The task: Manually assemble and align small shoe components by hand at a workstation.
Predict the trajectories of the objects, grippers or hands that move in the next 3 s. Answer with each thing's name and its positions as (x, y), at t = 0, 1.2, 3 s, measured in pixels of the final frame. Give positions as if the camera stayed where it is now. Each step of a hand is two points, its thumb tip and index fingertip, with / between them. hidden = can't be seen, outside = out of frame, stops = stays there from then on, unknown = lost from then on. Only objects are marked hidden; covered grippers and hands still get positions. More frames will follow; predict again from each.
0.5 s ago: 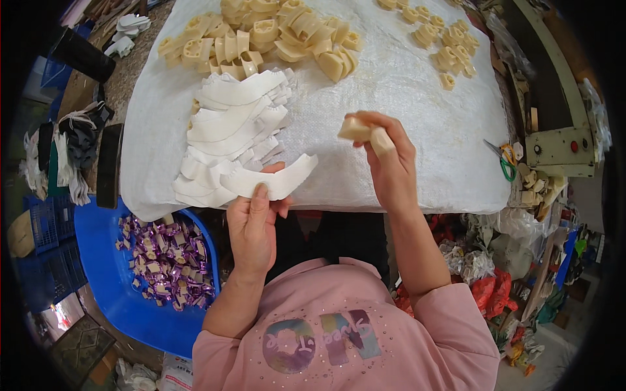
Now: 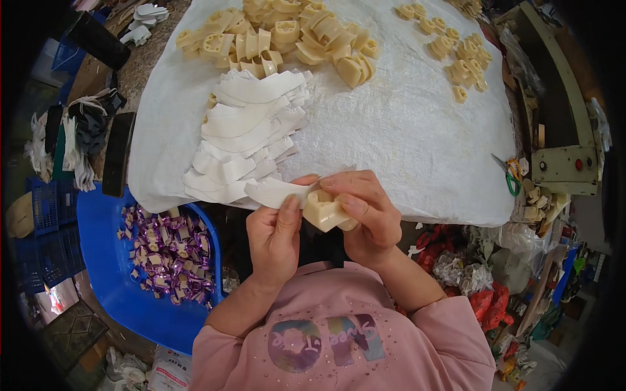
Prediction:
curved white fabric strip: (279, 193) (292, 199) (337, 205)
beige plastic shoe component: (327, 210) (314, 199) (345, 215)
left hand: (287, 199)/(309, 178) (284, 206)/(290, 195) (320, 230)/(320, 226)
right hand: (325, 209)/(338, 197) (333, 212)/(328, 200) (366, 206)/(350, 198)

